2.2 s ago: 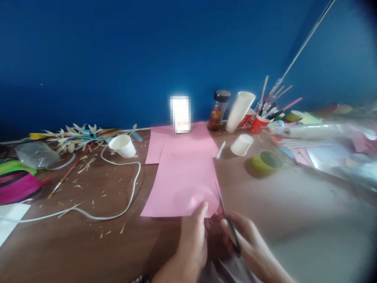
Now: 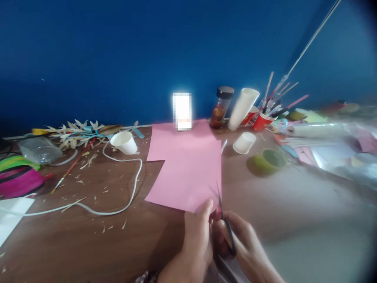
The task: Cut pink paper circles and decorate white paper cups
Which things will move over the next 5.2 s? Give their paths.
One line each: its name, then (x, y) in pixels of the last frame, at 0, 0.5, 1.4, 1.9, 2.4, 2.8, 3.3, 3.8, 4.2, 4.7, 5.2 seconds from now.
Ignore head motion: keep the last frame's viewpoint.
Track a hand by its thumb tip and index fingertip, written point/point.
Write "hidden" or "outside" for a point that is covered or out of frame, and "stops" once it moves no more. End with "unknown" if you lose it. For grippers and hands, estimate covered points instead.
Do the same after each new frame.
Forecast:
right hand: (218, 219)/(215, 226) (220, 218)/(215, 227) (218, 218)/(214, 222) (220, 218)/(216, 227) (221, 217)/(216, 226) (219, 219)/(216, 228) (219, 219)/(218, 231) stops

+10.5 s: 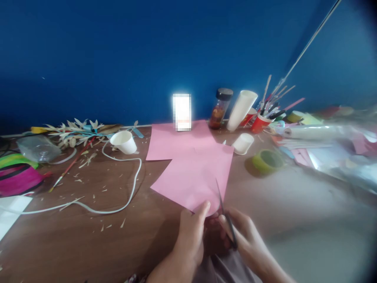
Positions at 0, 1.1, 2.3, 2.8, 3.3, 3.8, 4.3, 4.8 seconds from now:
left hand: (214, 200)/(219, 210) (210, 200)/(211, 204) unknown
right hand: (217, 219)/(221, 227) (219, 218)/(221, 226) (211, 228)/(210, 226) (213, 221)/(213, 227) (215, 219)/(213, 226) (214, 221)/(214, 226) (214, 222)/(213, 225) (216, 220)/(212, 225)

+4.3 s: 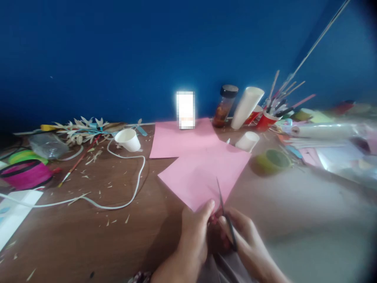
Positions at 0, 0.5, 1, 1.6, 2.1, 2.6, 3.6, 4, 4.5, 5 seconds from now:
black-handled scissors: (224, 213) (225, 213) (226, 213) (227, 212) (227, 212) (227, 212) (212, 216) (214, 214) stops
left hand: (216, 198)/(214, 205) (216, 199)/(215, 205) (214, 199)/(214, 200) (218, 201)/(217, 206) (217, 200)/(216, 202) (216, 201)/(216, 202) (205, 196)/(206, 210) (206, 196)/(207, 207) (207, 195)/(208, 207) (209, 194)/(209, 208)
right hand: (217, 221)/(216, 224) (219, 218)/(216, 223) (221, 221)/(219, 224) (220, 219)/(219, 223) (221, 219)/(221, 226) (221, 221)/(220, 225) (204, 225)/(203, 223) (205, 223)/(203, 217) (207, 222)/(205, 220) (207, 222)/(207, 223)

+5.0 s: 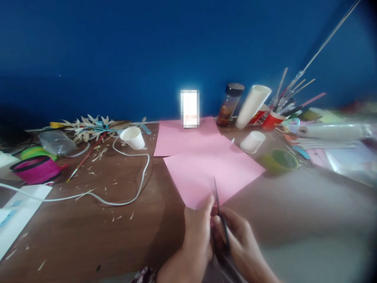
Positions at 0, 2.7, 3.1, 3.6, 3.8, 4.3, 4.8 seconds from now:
pink paper sheet: (210, 171) hidden (219, 172) stops
right hand: (211, 221)/(211, 222) (218, 214)/(213, 220) (217, 216)/(214, 221) (215, 218)/(218, 225) (215, 218)/(218, 226) (218, 214)/(212, 217) (217, 215)/(212, 218)

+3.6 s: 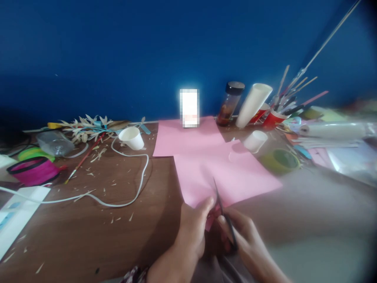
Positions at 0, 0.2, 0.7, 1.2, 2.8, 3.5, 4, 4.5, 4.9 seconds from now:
black-handled scissors: (223, 212) (223, 212) (223, 211) (223, 212) (217, 219) (221, 215) (221, 212) stops
right hand: (216, 219)/(219, 227) (216, 219)/(218, 227) (219, 216)/(213, 219) (218, 217)/(213, 220) (214, 223)/(206, 227) (219, 213)/(210, 230) (216, 216)/(212, 226) stops

